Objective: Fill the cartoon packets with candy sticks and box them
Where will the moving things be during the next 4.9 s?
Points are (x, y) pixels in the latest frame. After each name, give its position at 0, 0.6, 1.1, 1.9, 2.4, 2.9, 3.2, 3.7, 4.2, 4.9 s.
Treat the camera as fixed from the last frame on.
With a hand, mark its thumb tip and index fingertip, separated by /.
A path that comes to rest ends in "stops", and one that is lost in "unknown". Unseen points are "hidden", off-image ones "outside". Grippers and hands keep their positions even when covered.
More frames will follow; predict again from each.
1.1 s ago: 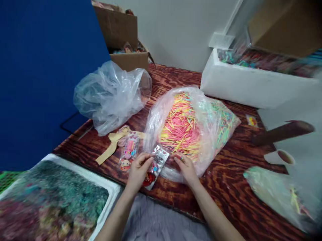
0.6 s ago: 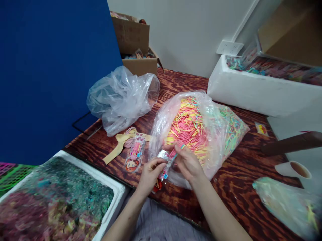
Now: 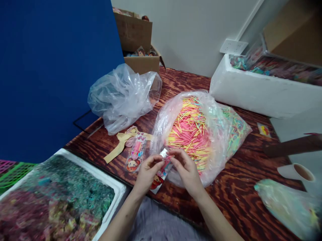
cartoon packet: (160, 171) (144, 167) (140, 155) (139, 152) (137, 156) stops
bunch of pink candy sticks: (165, 165) (144, 165) hidden hidden hidden hidden hidden hidden hidden hidden
bunch of yellow candy sticks: hidden hidden hidden (185, 130) (183, 159) (201, 150) (186, 147) (189, 146) (186, 167) (186, 170)
left hand: (164, 162)/(164, 161) (144, 158)/(145, 157) (139, 141)/(141, 141) (137, 134)/(138, 133) (167, 145)/(166, 141) (163, 164)/(162, 158) (162, 163)/(161, 156) (161, 163)/(160, 157) (160, 160)/(156, 164) (159, 157)/(162, 152)
right hand: (171, 159)/(169, 156) (171, 144)/(166, 145) (172, 141)/(170, 141) (183, 131)/(181, 135) (180, 158)/(178, 159) (197, 151)/(194, 151) (187, 153)/(185, 155) (188, 147)/(185, 149) (181, 167)/(179, 168) (182, 168)/(177, 169)

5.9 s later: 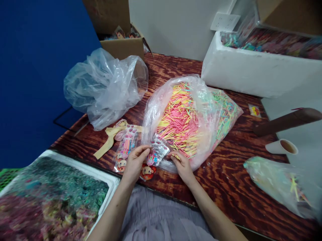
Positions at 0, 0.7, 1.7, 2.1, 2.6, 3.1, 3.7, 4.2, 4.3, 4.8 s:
cartoon packet: (153, 158) (151, 158) (146, 164) (138, 170) (129, 141) (124, 152) stops
cartoon packet: hidden hidden hidden hidden (151, 160) (157, 151) (156, 150) (149, 157) (152, 151) (154, 155)
stack of empty cartoon packets: (156, 155) (156, 155) (156, 155) (156, 155) (156, 155) (156, 155) (154, 150) (143, 161) (144, 157) (151, 154)
bunch of yellow candy sticks: (177, 157) (181, 148) (151, 162) (140, 165) (131, 153) (125, 144) stops
bunch of pink candy sticks: hidden hidden hidden hidden hidden (170, 123) (172, 150) (174, 159) stops
left hand: (150, 150)/(150, 148) (150, 156)/(153, 157) (149, 158)/(151, 154) (139, 160)/(141, 157) (125, 137)/(125, 133) (157, 157)/(156, 144) (151, 160)/(159, 150) (171, 167)/(174, 150) (159, 158)/(160, 145) (151, 147)/(149, 147)
right hand: (172, 156)/(168, 157) (180, 144)/(176, 145) (158, 152)/(153, 155) (151, 153)/(145, 151) (162, 137)/(161, 136) (167, 123)/(168, 127) (169, 152)/(167, 147) (170, 158)/(165, 157) (170, 157)/(166, 159) (171, 157)/(167, 160)

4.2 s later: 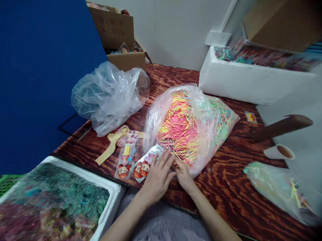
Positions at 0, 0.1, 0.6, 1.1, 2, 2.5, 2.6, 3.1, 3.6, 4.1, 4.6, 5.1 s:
cartoon packet: (150, 163) (153, 157) (155, 160) (152, 161) (156, 159) (156, 159) (155, 161) (151, 166) (150, 170) (152, 169) stops
stack of empty cartoon packets: (146, 165) (147, 161) (153, 158) stops
bunch of pink candy sticks: (175, 164) (174, 162) (175, 162) (174, 163) (176, 141) (164, 149) (159, 154) (151, 165) hidden hidden hidden hidden
few pink candy sticks: hidden hidden hidden hidden hidden hidden hidden hidden (172, 140) (172, 150) (159, 163) (154, 164)
left hand: (172, 172)/(175, 155) (161, 163)/(162, 150) (152, 152)/(150, 152) (149, 152)/(151, 155) (156, 161)/(161, 160) (155, 161)/(159, 158) (154, 161)/(158, 158) (153, 171)/(150, 177) (158, 172)/(161, 170) (160, 171)/(162, 172) (160, 172)/(159, 177) (159, 170)/(160, 169)
right hand: (171, 163)/(166, 162) (171, 162)/(167, 164) (172, 162)/(168, 165) (172, 162)/(168, 164) (180, 134)/(178, 135) (167, 148)/(168, 136) (166, 151)/(164, 144) (167, 149)/(163, 148) (168, 144)/(168, 135) (172, 151)/(174, 150) (162, 164)/(159, 153) (159, 160)/(155, 163)

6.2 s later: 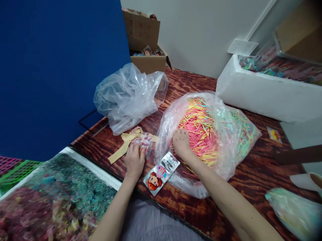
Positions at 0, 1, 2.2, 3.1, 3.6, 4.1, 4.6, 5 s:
cartoon packet: (142, 147) (142, 161) stops
cartoon packet: (162, 173) (162, 173) (167, 168) (162, 170) (160, 169) (159, 169) (163, 171) (166, 171)
bunch of yellow candy sticks: hidden (187, 132) (188, 174) stops
left hand: (144, 148)/(142, 146) (162, 144)/(163, 138) (163, 165)/(160, 158) (158, 159)/(160, 157) (157, 160)/(157, 159) (157, 160)/(159, 157) (160, 160)/(162, 159) (162, 165)/(165, 164)
right hand: (173, 141)/(175, 135) (186, 135)/(182, 138) (186, 174)/(181, 176) (185, 174)/(181, 175) stops

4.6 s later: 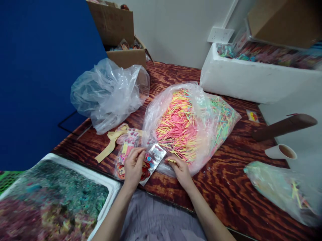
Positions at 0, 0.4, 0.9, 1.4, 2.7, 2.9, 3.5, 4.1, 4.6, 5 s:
cartoon packet: (145, 161) (149, 160) (149, 161) (151, 161) (151, 161) (149, 163) (155, 163) (154, 166) stops
bunch of yellow candy sticks: (172, 161) (172, 160) (171, 160) (172, 160) (177, 148) (176, 145) (177, 141) (168, 148) (173, 153) (155, 164)
left hand: (144, 152)/(147, 151) (146, 156)/(150, 154) (145, 156)/(148, 155) (146, 157)/(149, 155) (148, 159)/(150, 157) (146, 160)/(149, 158) (155, 163)/(158, 165) (156, 164)/(160, 165) (157, 164)/(161, 164) (155, 163)/(157, 160)
right hand: (170, 161)/(165, 162) (170, 161)/(166, 162) (170, 161)/(166, 162) (170, 161)/(166, 162) (179, 153)/(176, 152) (178, 151)/(175, 152) (179, 135)/(180, 135) (168, 145)/(165, 146) (173, 147)/(173, 147) (165, 155)/(163, 147)

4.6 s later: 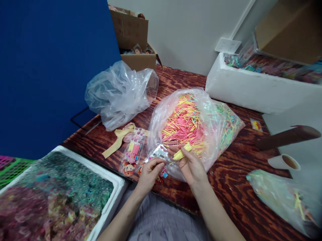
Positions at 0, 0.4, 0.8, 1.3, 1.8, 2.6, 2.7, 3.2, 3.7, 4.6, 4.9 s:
cartoon packet: (160, 163) (160, 163) (156, 173) (136, 142) (137, 141) (136, 140) (136, 140) (132, 154) stops
cartoon packet: hidden hidden hidden (152, 163) (152, 163) (152, 163) (152, 163) (149, 160) (151, 161) (157, 159) (157, 159)
bunch of yellow candy sticks: (182, 152) (166, 160) (159, 171) hidden hidden hidden hidden (133, 144) stops
bunch of pink and yellow candy sticks: hidden hidden hidden hidden hidden (181, 123) (179, 132) (176, 154) (178, 148) (178, 159) (177, 160)
left hand: (164, 163)/(167, 163) (162, 162)/(163, 159) (161, 163)/(162, 159) (140, 140)/(134, 131) (138, 141)/(135, 133) (139, 141)/(134, 132) (140, 141)/(132, 130) (176, 144)/(180, 143) (177, 154)/(177, 138) (158, 153)/(153, 145) (155, 152)/(154, 155)
right hand: (181, 147)/(180, 148) (174, 154)/(171, 147) (162, 162)/(158, 164) (169, 144)/(166, 145) (168, 136)/(168, 136) (178, 127)/(179, 130) (177, 134)/(178, 136) (171, 158)/(171, 159) (173, 152)/(172, 154) (174, 158)/(171, 161) (174, 158)/(171, 160)

